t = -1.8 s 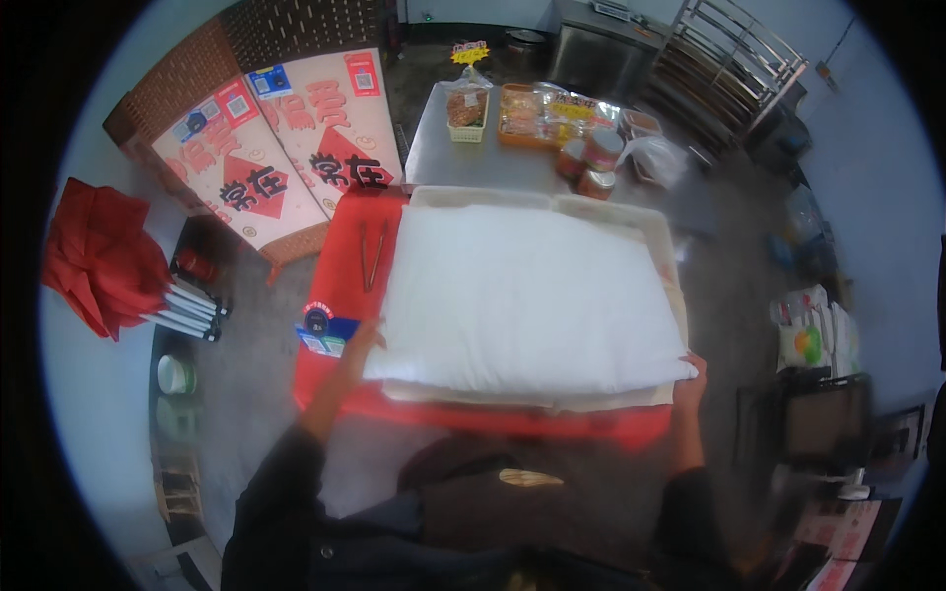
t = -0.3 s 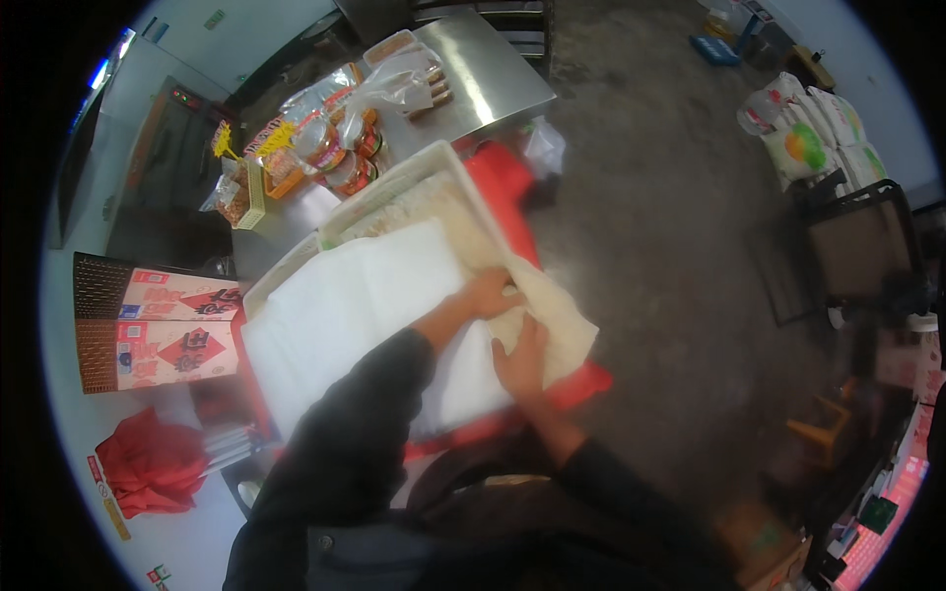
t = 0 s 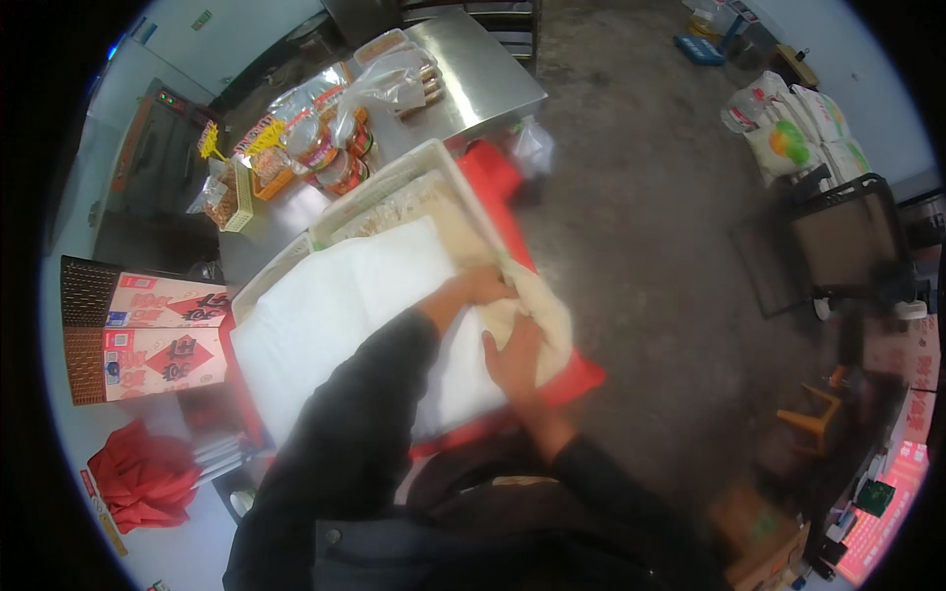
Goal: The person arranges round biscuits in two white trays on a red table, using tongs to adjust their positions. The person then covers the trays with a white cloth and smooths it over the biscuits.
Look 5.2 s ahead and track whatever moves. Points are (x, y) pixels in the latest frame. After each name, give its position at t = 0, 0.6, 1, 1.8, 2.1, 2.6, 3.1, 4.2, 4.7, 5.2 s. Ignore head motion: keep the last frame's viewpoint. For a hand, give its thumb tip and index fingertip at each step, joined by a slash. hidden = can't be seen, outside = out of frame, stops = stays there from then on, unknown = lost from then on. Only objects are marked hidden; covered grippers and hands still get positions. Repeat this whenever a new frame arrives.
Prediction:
white padded cloth: (359, 322) (359, 322) (349, 336) (345, 346) (350, 345) (350, 345) (350, 345) (357, 337) (326, 353) (324, 352)
beige liner cloth: (529, 313) (518, 321) (471, 291) (491, 296) (509, 319) (501, 294) (508, 322) (530, 320) (471, 350) (464, 354)
left hand: (516, 297)/(511, 284) (507, 289)/(495, 285) (457, 320)/(431, 307) (445, 290)/(432, 273) (459, 283)/(456, 270) (455, 276)/(446, 254) (456, 291)/(452, 288) (442, 302)/(439, 292) (329, 375)/(327, 372) (330, 362)/(329, 357)
right hand: (486, 336)/(519, 309) (484, 322)/(522, 308) (469, 277)/(474, 251) (483, 263)/(466, 256) (464, 270)/(458, 243) (513, 237)/(507, 237) (468, 267)/(457, 244) (470, 273)/(471, 273) (388, 334)/(385, 308) (361, 342)/(353, 331)

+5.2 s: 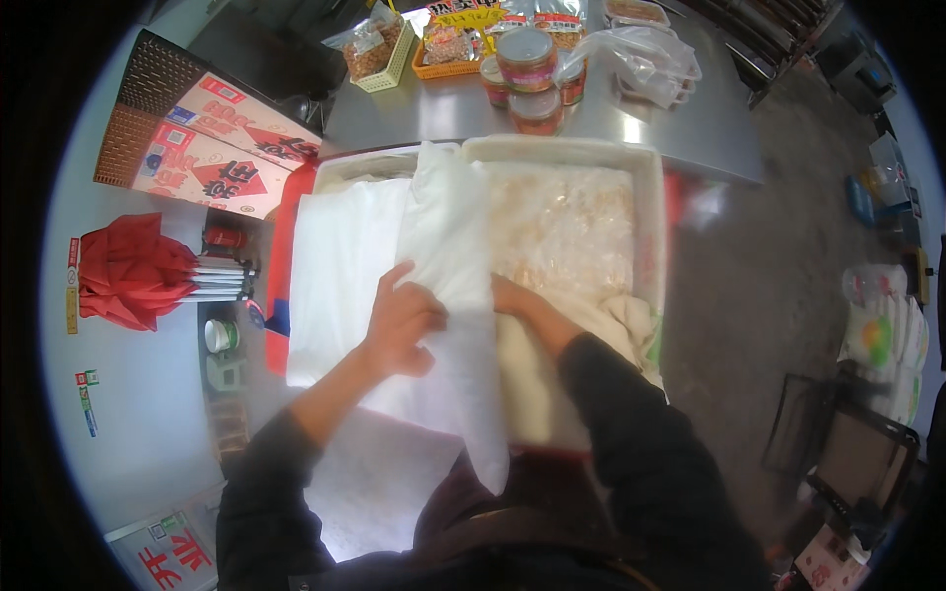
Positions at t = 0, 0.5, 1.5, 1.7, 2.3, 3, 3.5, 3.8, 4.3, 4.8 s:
white padded cloth: (411, 288) (433, 290) (442, 288) (442, 288) (442, 288) (442, 288) (442, 288) (442, 288) (451, 265) (451, 275)
beige liner cloth: (547, 369) (615, 342) (622, 370) (618, 373) (608, 366) (610, 381) (617, 377) (616, 380) (633, 349) (633, 349)
left hand: (432, 332)/(435, 327) (504, 323)/(524, 298) (546, 424)/(561, 403) (524, 441)/(538, 430) (504, 441)/(513, 424) (499, 435)/(497, 410) (490, 426)/(489, 413) (490, 421)/(488, 408) (491, 430)/(491, 411) (327, 356)/(313, 350)
right hand: (453, 296)/(447, 276) (517, 289)/(519, 277) (595, 396)/(628, 376) (591, 392)/(629, 375) (588, 405)/(598, 391) (562, 433)/(573, 421) (560, 429)/(570, 419) (551, 433)/(555, 419) (588, 365)/(610, 361) (610, 373)/(620, 355)

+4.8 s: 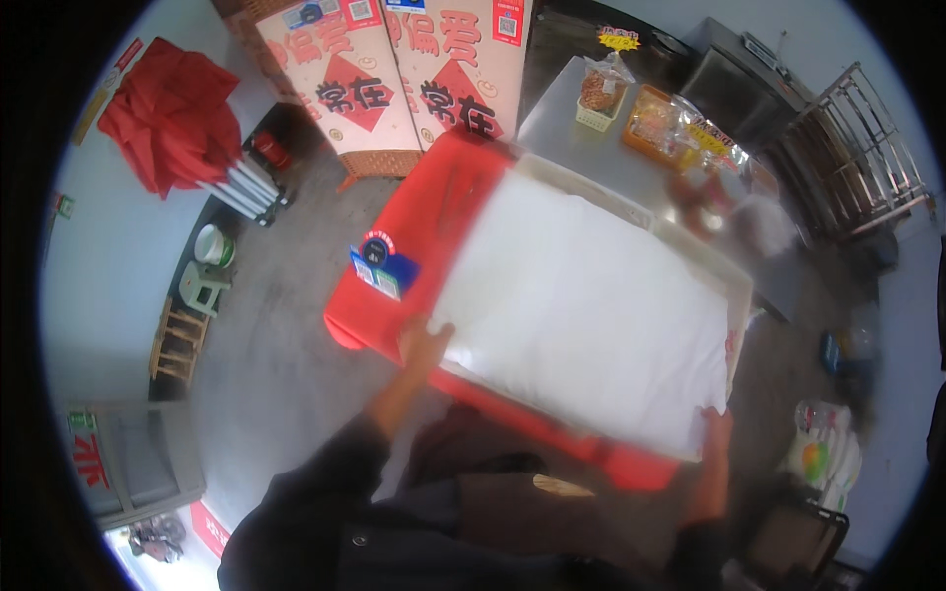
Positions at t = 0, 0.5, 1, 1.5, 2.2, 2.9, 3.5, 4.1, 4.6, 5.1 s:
white padded cloth: (584, 303) (604, 325) (579, 320) (574, 322) (574, 322) (574, 322) (574, 322) (574, 322) (574, 322) (591, 303)
metal tongs: (452, 207) (452, 207) (452, 207) (452, 207) (438, 174) (726, 374) (717, 361) (722, 372) stops
left hand: (450, 326)/(426, 312) (457, 332)/(447, 311) (484, 331)/(475, 285) (501, 275)/(485, 242) (469, 222)/(463, 231) (615, 415)/(631, 384) (594, 406)/(614, 370) (548, 439)/(558, 437) (464, 376)/(467, 338) (475, 355)/(467, 327)
right hand: (704, 412)/(706, 403) (687, 443)/(708, 441) (680, 398)/(703, 392) (604, 256)/(621, 230) (578, 291)/(598, 271) (699, 384)/(713, 395) (705, 387)/(716, 388) (634, 402)/(658, 384) (507, 439)/(504, 414) (544, 400)/(556, 373)

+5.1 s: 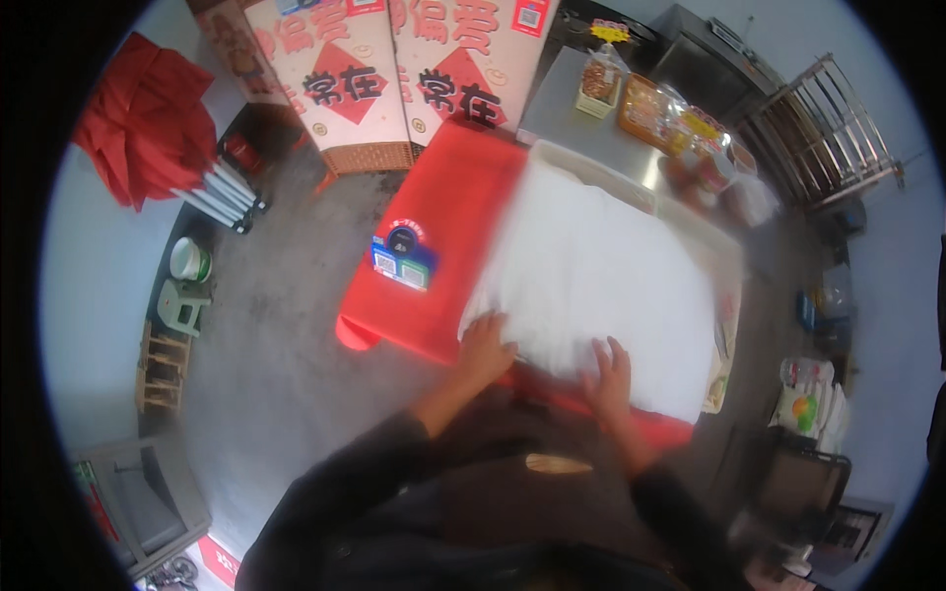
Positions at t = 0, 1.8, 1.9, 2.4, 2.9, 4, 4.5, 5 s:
white padded cloth: (599, 281) (661, 273) stops
beige liner cloth: hidden (558, 253) (574, 252) (563, 272) (561, 275) (555, 265) (549, 271) (549, 272)
left hand: (509, 340)/(498, 313) (538, 295)/(527, 258) (543, 293)/(530, 254) (544, 294)/(522, 257) (545, 273)/(508, 246) (520, 322)/(490, 300) (510, 359)/(503, 338) (500, 364)/(498, 351)
right hand: (582, 374)/(593, 346) (560, 270)/(559, 248) (541, 239)/(538, 224) (529, 234)/(525, 224) (522, 226)/(523, 216) (508, 290)/(504, 279) (523, 336)/(522, 327) (530, 373)/(529, 354)

